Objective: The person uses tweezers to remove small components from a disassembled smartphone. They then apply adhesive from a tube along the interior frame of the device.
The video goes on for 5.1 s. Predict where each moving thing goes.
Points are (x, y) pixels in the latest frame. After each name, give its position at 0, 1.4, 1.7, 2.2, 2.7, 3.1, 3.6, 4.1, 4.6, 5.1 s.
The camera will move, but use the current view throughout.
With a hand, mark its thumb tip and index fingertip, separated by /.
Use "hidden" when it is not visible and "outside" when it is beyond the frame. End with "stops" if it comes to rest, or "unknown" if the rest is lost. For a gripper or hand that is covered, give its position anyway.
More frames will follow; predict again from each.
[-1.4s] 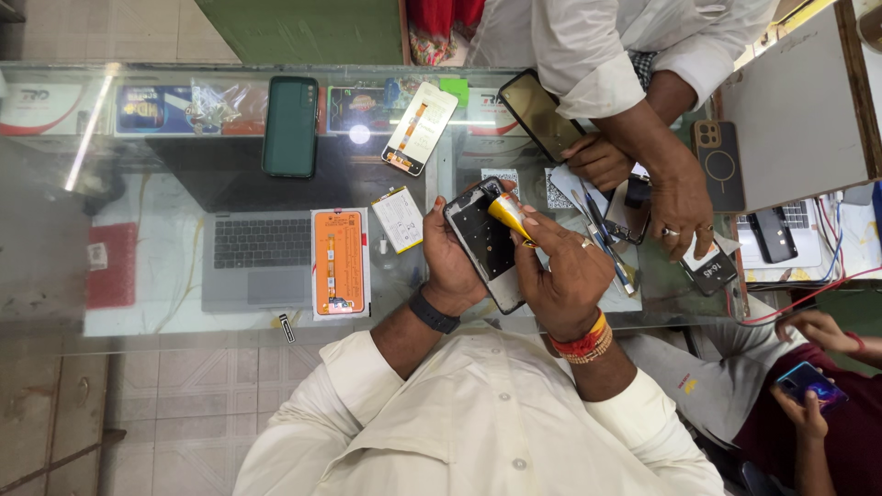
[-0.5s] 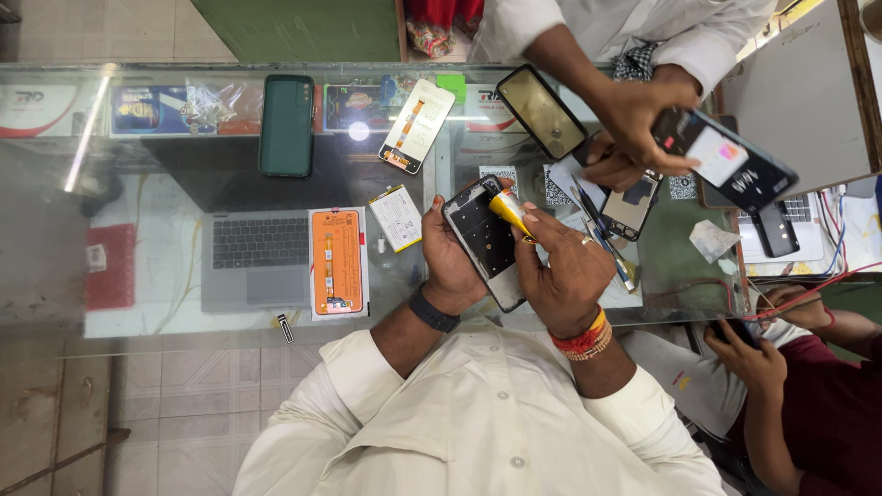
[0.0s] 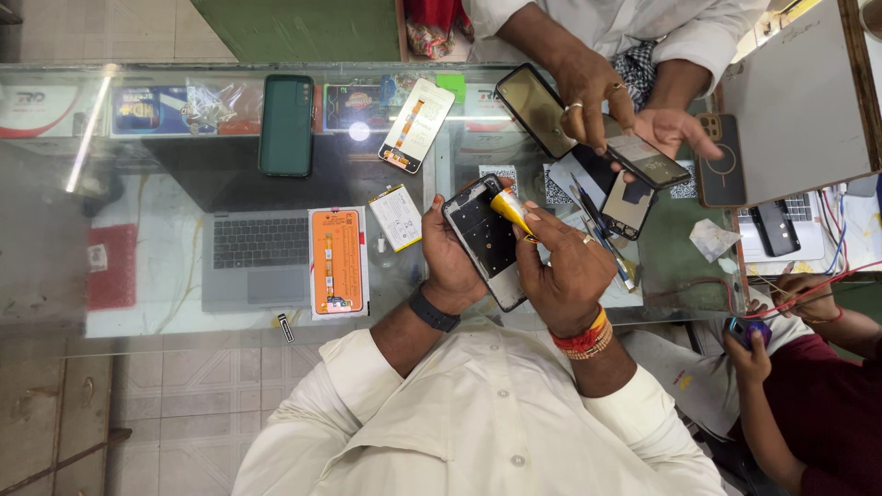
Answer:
left hand: (436, 194)/(497, 178) (436, 195)/(498, 179) (435, 197)/(497, 178) (433, 196)/(497, 178) (433, 198)/(494, 179) (431, 200)/(486, 177) (427, 201)/(478, 175) (425, 201)/(473, 174) stops

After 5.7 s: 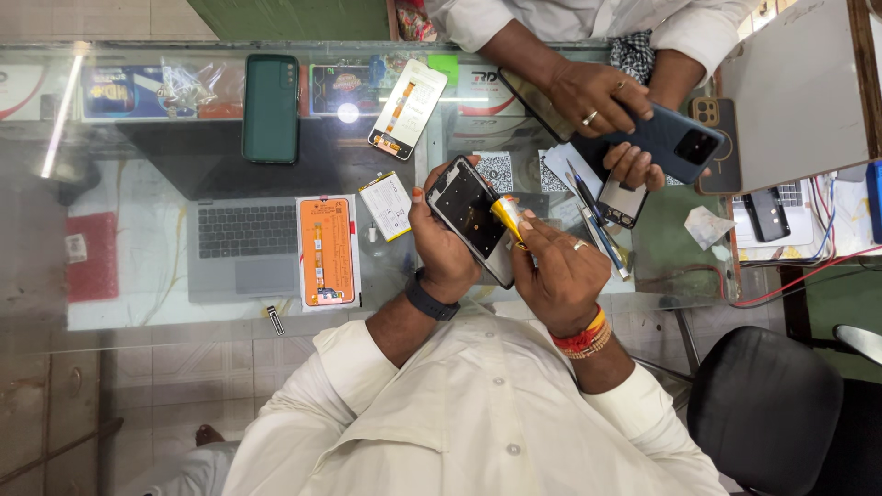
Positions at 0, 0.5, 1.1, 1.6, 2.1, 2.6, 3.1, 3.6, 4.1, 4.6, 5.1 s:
yellow adhesive tube: (509, 216) (512, 223) (517, 231) (521, 236) (523, 241) (526, 246) (529, 247) (531, 249) (532, 247) (532, 246) (529, 241)
left hand: (414, 185)/(467, 160) (410, 186)/(464, 160) (409, 186)/(462, 158) (408, 185)/(459, 158) (404, 187)/(453, 160) (399, 187)/(452, 161) (397, 186)/(450, 158) (392, 187)/(444, 156) (387, 195)/(435, 155) (388, 211)/(430, 160) (396, 228)/(438, 164)
right hand: (519, 233)/(525, 224) (522, 240)/(527, 231) (526, 247)/(533, 239) (531, 252)/(536, 244) (534, 258)/(538, 250) (537, 261)/(541, 254) (539, 262)/(544, 256) (542, 263)/(546, 257) (542, 263)/(546, 256) (541, 261)/(547, 256) (537, 257)/(544, 254)

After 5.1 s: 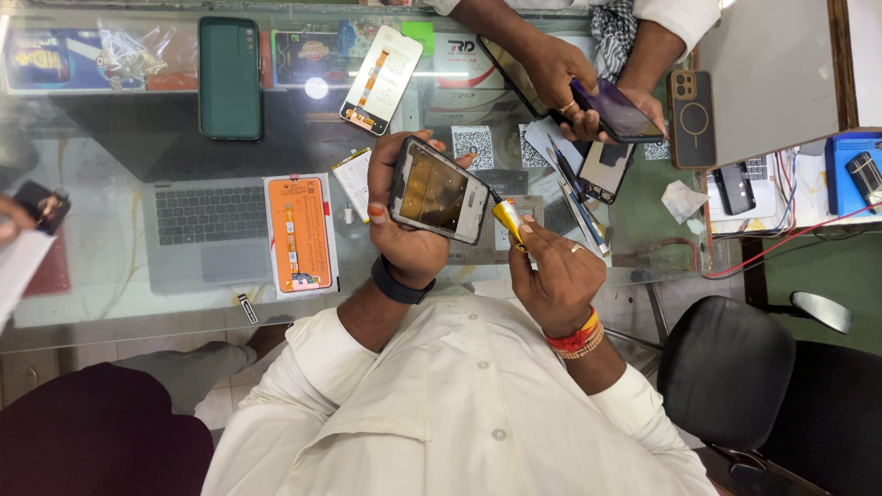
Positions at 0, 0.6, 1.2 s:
disassembled black smartphone frame: (440, 190) (450, 206) (451, 207)
left hand: (369, 207)/(412, 138) (395, 247)/(437, 155) (398, 246)/(440, 156)

